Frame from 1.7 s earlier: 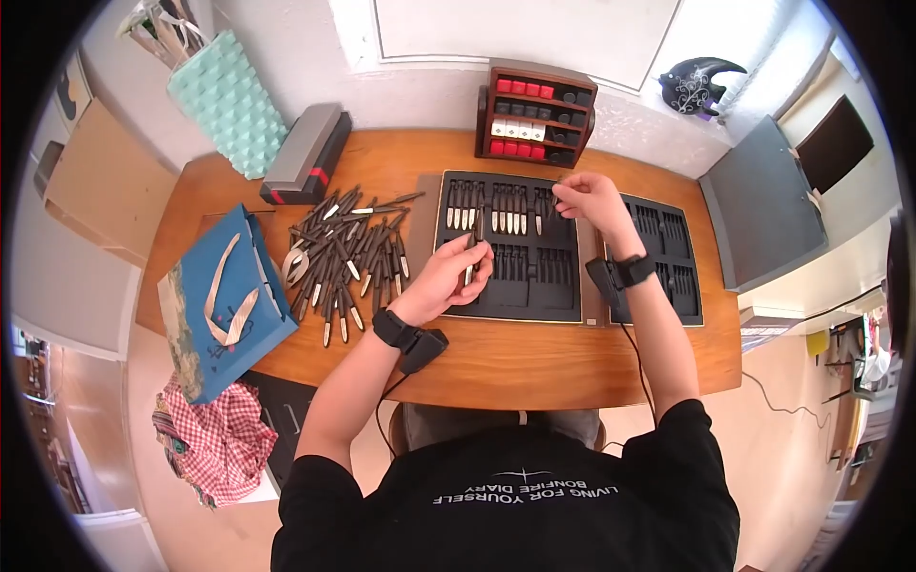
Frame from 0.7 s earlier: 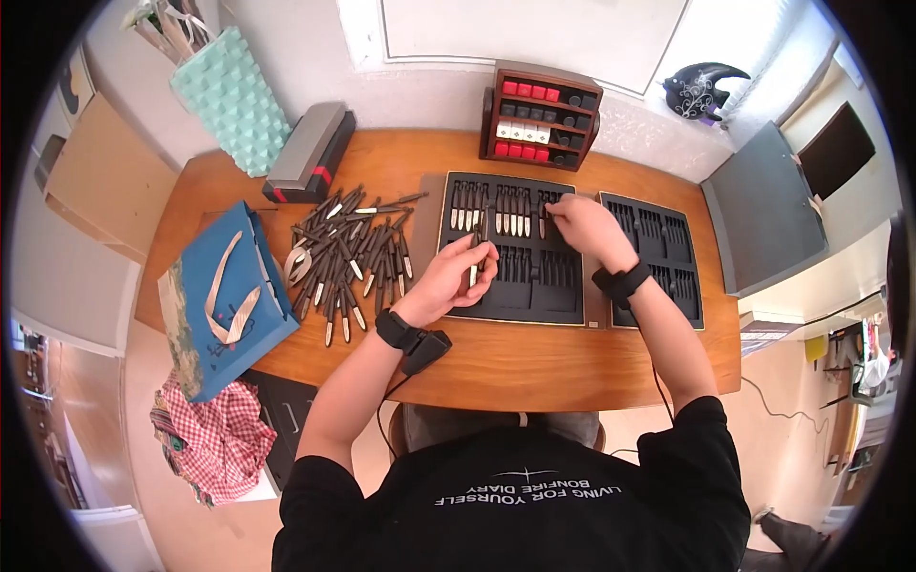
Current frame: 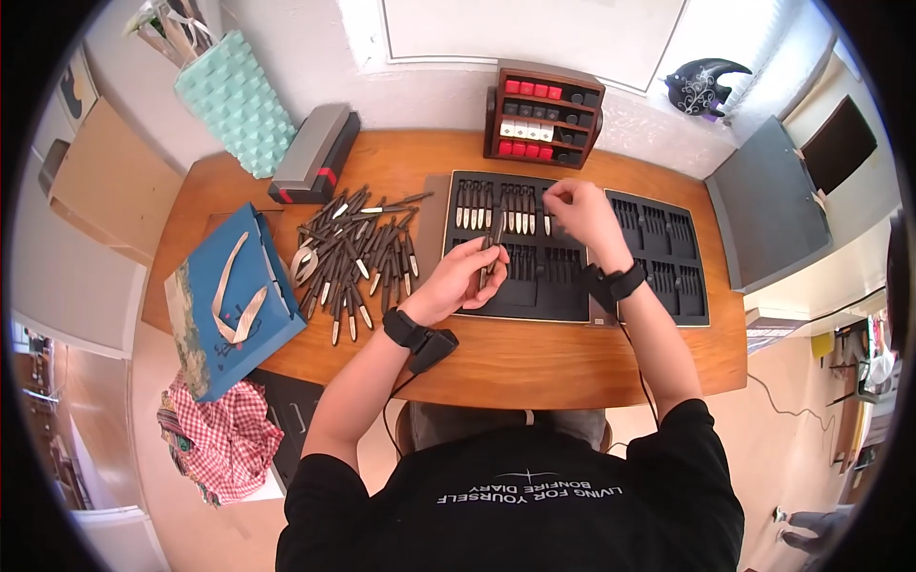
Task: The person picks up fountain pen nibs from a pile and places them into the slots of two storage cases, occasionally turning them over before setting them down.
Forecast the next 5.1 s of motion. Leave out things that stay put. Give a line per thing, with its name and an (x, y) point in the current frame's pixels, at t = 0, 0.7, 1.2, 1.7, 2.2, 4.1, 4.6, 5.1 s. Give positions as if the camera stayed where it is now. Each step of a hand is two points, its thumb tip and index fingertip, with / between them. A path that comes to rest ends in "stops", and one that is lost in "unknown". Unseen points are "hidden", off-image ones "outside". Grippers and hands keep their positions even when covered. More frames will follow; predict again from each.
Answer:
dark pen nib with silver tip: hidden (513, 238) (566, 216) stops
dark pen nib with silver tip: hidden hidden (479, 243) (478, 264) (486, 255) (485, 251) (486, 252) hidden
left hand: (495, 246)/(504, 262) (499, 249)/(510, 266) (488, 238)/(501, 256) (484, 234)/(501, 256) (482, 232)/(495, 244) stops
right hand: (549, 202)/(549, 204) (524, 229)/(518, 231) (569, 201)/(572, 204) (569, 218)/(563, 205) (569, 218)/(561, 208) (556, 219)/(557, 214) (557, 231)/(556, 200) (567, 222)/(558, 197)

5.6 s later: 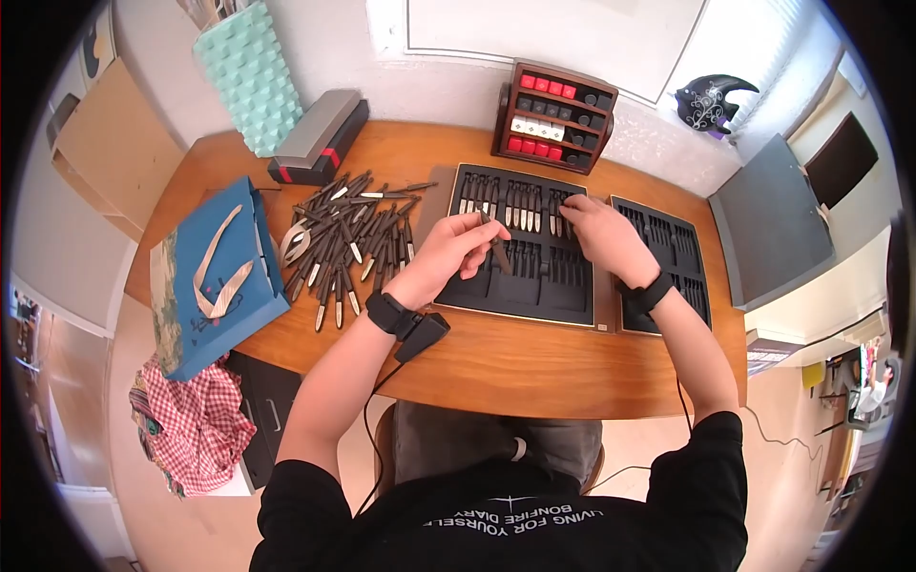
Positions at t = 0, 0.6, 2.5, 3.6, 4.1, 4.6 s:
dark pen nib with silver tip: hidden (507, 233) (572, 219) (573, 218) hidden hidden
right hand: (584, 227)/(567, 209) (519, 237)/(512, 234) (572, 228)/(570, 216) (573, 228)/(571, 223) (571, 222)/(575, 225) (577, 233)/(578, 224)

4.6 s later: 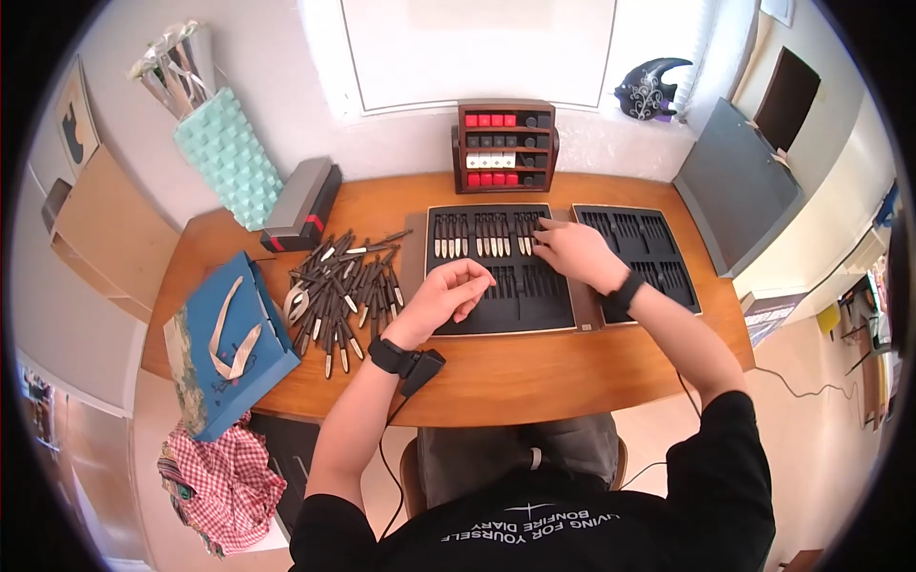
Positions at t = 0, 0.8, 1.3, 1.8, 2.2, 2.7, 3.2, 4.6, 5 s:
bunch of dark pen nibs: hidden hidden hidden (325, 245) (434, 263) (543, 320) (530, 321) (531, 319) (509, 306)
dark pen nib with silver tip: hidden hidden hidden hidden hidden (558, 301) (553, 292) (544, 235) (544, 234)
left hand: (485, 279)/(490, 288) (418, 265)/(408, 256) (358, 269)/(339, 264) (338, 239)/(324, 246) (441, 244)/(447, 265) (562, 297)/(553, 323) (549, 295)/(546, 321) (547, 296)/(540, 321) (523, 264)/(523, 291)
right hand: (544, 247)/(545, 239) (609, 224)/(595, 225) (602, 230)/(588, 233) (602, 230)/(588, 235) (589, 242)/(576, 245) (570, 278)/(557, 275) (570, 266)/(561, 267) (553, 236)/(546, 228) (529, 241)/(520, 252)

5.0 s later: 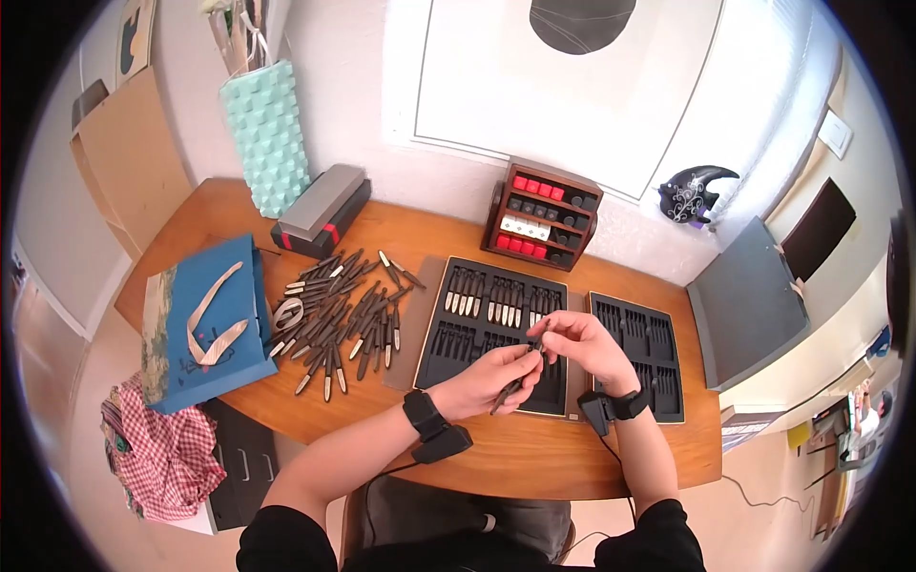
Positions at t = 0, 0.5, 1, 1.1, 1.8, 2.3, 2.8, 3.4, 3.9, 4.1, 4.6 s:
bunch of dark pen nibs: (512, 385) (505, 388) (516, 405) (515, 406) (517, 408) (516, 412) (515, 409) (510, 406) (509, 416) stops
dark pen nib with silver tip: (538, 343) (597, 308) (616, 306) (614, 311) (600, 325) stops
dark pen nib with silver tip: hidden hidden hidden hidden hidden hidden (541, 392) (565, 375) (620, 326) (614, 321) (604, 327)
left hand: (538, 348)/(531, 374) (532, 353)/(539, 374) (550, 377)/(549, 396) (549, 377)/(549, 396) (550, 382)/(546, 401) (551, 385)/(547, 404) (548, 372)/(550, 405) (547, 375)/(545, 398) stops
right hand: (549, 325)/(535, 333) (607, 287)/(593, 294) (620, 295)/(613, 293) (619, 299)/(613, 298) (605, 328)/(606, 314) (604, 333)/(602, 315) (562, 384)/(553, 375) (587, 365)/(580, 360) (624, 320)/(620, 316) (616, 312)/(615, 308) (607, 322)/(609, 318)

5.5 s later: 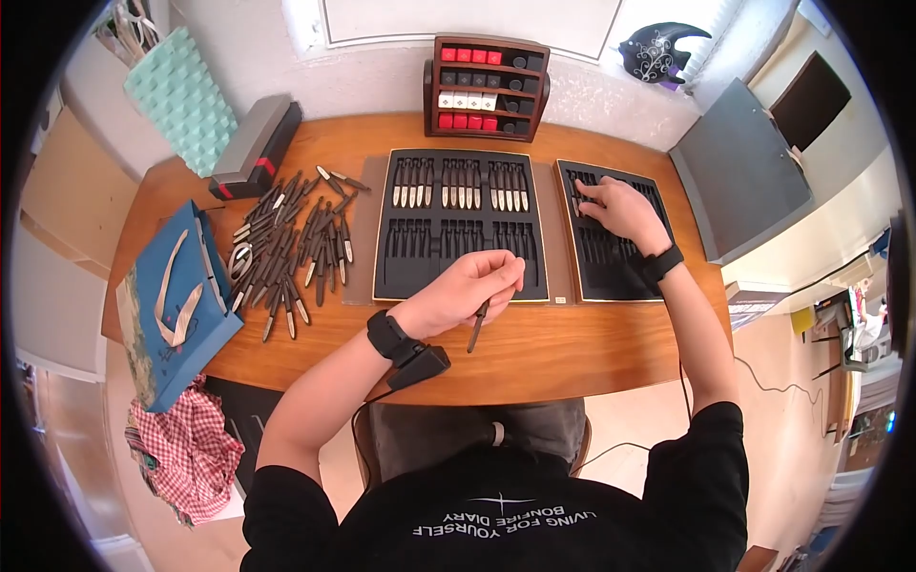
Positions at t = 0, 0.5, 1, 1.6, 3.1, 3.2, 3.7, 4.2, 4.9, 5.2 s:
handful of dark pen nibs: hidden hidden hidden (304, 195) (369, 216) (367, 214) (377, 221) (378, 219) (387, 228) (403, 263)
dark pen nib with silver tip: hidden hidden hidden hidden (413, 258) (429, 263) (605, 183) (586, 197) (586, 197) hidden
left hand: (518, 266)/(512, 290) (519, 263)/(508, 288) (338, 218)/(302, 215) (313, 205)/(295, 209) (357, 176)/(376, 192) (358, 177)/(374, 193) (369, 180)/(385, 200) (372, 181)/(386, 201) (384, 186)/(396, 208) (418, 204)/(431, 231)
right hand: (586, 208)/(580, 182) (596, 206)/(594, 184) (620, 206)/(607, 200) (617, 209)/(604, 205) (409, 256)/(409, 245) (423, 253)/(420, 250) (603, 173)/(602, 172) (585, 190)/(587, 190) (594, 197)/(587, 195) (557, 187)/(547, 181)

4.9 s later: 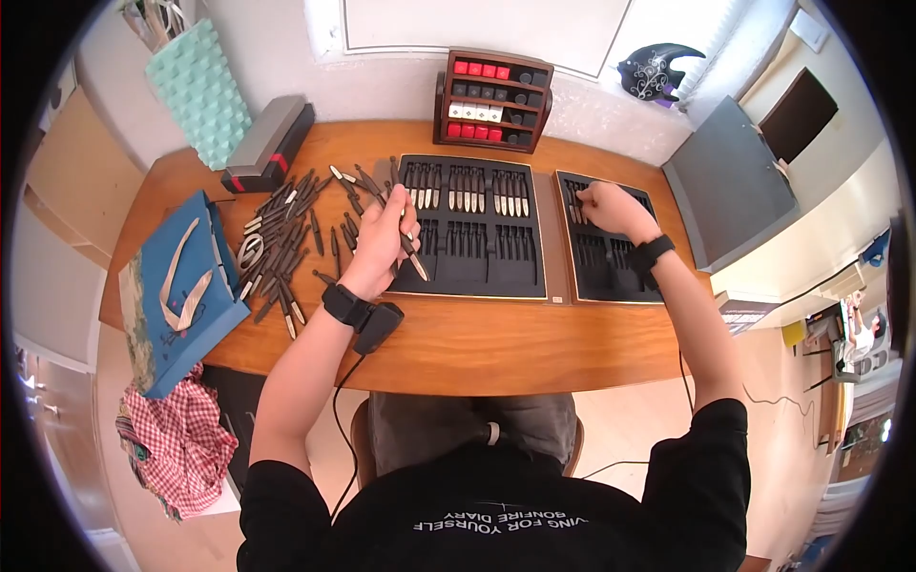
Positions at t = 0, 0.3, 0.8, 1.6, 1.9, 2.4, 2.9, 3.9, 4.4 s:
handful of dark pen nibs: (399, 225) (414, 256) (426, 265) (424, 257) (426, 252) (427, 256) (431, 264) (419, 257) hidden
dark pen nib with silver tip: hidden hidden (506, 198) (590, 206) stops
left hand: (399, 185)/(409, 206) (431, 202)/(442, 227) (448, 220)/(450, 248) (446, 219)/(446, 246) (448, 221)/(448, 249) (451, 224)/(451, 252) (457, 230)/(459, 267) (442, 213)/(441, 246) unknown
right hand: (590, 205)/(583, 204) (557, 194)/(547, 188) (523, 189)/(511, 192) (589, 201)/(593, 198) (592, 211)/(590, 200) (590, 216)/(588, 195) (498, 227)/(489, 221) (602, 188)/(603, 191) (597, 195)/(600, 194)

